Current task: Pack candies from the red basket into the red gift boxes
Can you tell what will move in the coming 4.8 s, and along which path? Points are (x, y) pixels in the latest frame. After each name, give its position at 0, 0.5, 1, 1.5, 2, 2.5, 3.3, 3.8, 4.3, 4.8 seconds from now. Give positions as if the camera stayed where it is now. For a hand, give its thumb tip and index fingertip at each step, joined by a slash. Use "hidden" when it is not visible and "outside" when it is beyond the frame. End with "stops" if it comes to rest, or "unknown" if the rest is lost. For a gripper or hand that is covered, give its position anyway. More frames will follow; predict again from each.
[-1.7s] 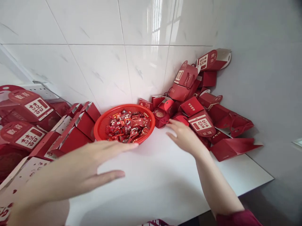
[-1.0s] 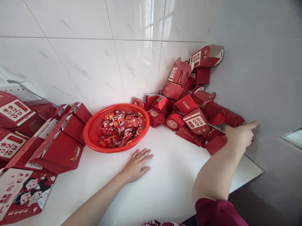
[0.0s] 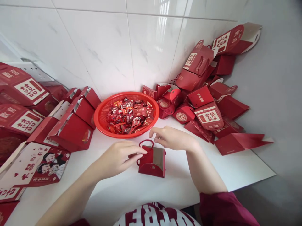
small red gift box with cord handles: (152, 161) (148, 162) (152, 155) (150, 157) (150, 158) (150, 159) (145, 161) (145, 155) (146, 158) (146, 162)
left hand: (139, 156)/(146, 154) (138, 160)/(140, 159) (121, 163)/(123, 168) (142, 153)/(143, 147) (147, 157)/(151, 149) (143, 160)/(144, 153) (127, 162)/(130, 173) (131, 154)/(130, 153) (135, 164)/(138, 144) (146, 182)/(136, 143)
right hand: (156, 138)/(150, 138) (154, 156)/(151, 160) (164, 148)/(164, 151) (158, 155)/(157, 147) (157, 152)/(153, 140) (158, 150)/(154, 141) (157, 157)/(150, 151) (156, 158)/(151, 151) (152, 161)/(148, 145) (149, 179)/(149, 141)

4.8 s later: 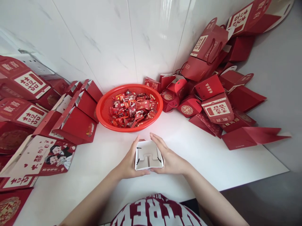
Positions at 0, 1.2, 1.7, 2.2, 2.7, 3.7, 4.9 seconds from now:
small red gift box with cord handles: (149, 156) (143, 146) stops
left hand: (149, 175)/(138, 136) (143, 160)/(137, 135) stops
right hand: (152, 172)/(152, 135) (149, 161)/(147, 133) (133, 127)/(132, 133) (131, 116)/(119, 117) (131, 128)/(122, 121) (133, 121)/(132, 110) unknown

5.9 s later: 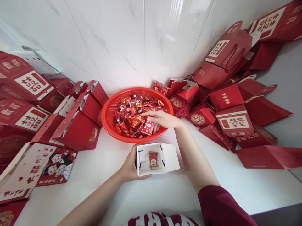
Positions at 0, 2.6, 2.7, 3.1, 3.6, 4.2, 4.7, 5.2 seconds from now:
small red gift box with cord handles: (151, 159) (153, 156) (154, 156) (153, 156) (153, 155) (153, 156) (154, 157) (154, 170)
red candy packet with white print: (148, 127) (149, 164) (149, 164) (149, 164) (149, 164) (149, 164) (150, 165) hidden
red candy with yellow print: hidden hidden hidden hidden hidden (131, 103) (142, 126) (162, 171)
left hand: (150, 176)/(145, 146) (132, 104)/(120, 99) (132, 109)/(121, 100) (130, 112)/(125, 109) (133, 115)/(134, 113) (136, 101)/(137, 107) (136, 103)/(134, 101) (161, 165)/(158, 165)
right hand: (146, 119)/(140, 117) (152, 172)/(141, 168) (152, 172)/(141, 168) (151, 172)/(141, 168) (149, 174)/(141, 168) (149, 175)/(141, 169) (149, 177)/(142, 169) (154, 194)/(152, 185)

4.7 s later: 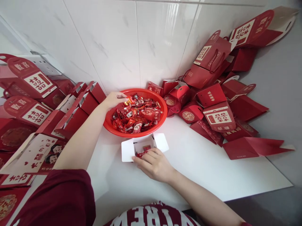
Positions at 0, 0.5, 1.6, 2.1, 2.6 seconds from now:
small red gift box with cord handles: (144, 148) (144, 158) (152, 165) (151, 165) (147, 166)
red candy packet with white print: (141, 154) hidden (155, 170) hidden hidden
red candy with yellow print: (134, 120) (147, 155) (147, 164) hidden hidden
left hand: (130, 101)/(129, 99) (147, 150)/(145, 150) (141, 176)/(144, 147) (145, 160)/(146, 147) (146, 169)/(148, 147)
right hand: (139, 165)/(134, 158) (142, 177)/(141, 170) (165, 177)/(164, 148) (165, 168)/(157, 159) (155, 163)/(154, 150)

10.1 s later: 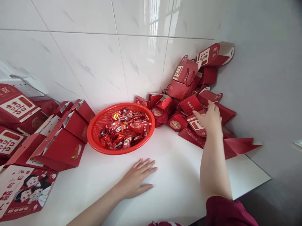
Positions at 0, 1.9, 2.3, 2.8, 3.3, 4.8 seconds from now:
small red gift box with round gold emblem: (191, 105) (143, 182) (130, 177) (126, 178) (126, 185) (157, 187)
red folded-top gift bag with oval window: (239, 147) (239, 147) (239, 147) (229, 153) hidden (153, 96)
left hand: (152, 189)/(159, 169) (133, 209)/(142, 198) (134, 178)/(142, 171) (123, 177)/(128, 164) (123, 179)/(132, 167) (153, 209)/(147, 172)
right hand: (193, 112)/(208, 101) (155, 178)/(148, 164) (247, 150)/(277, 150) (250, 149)/(249, 152) unknown

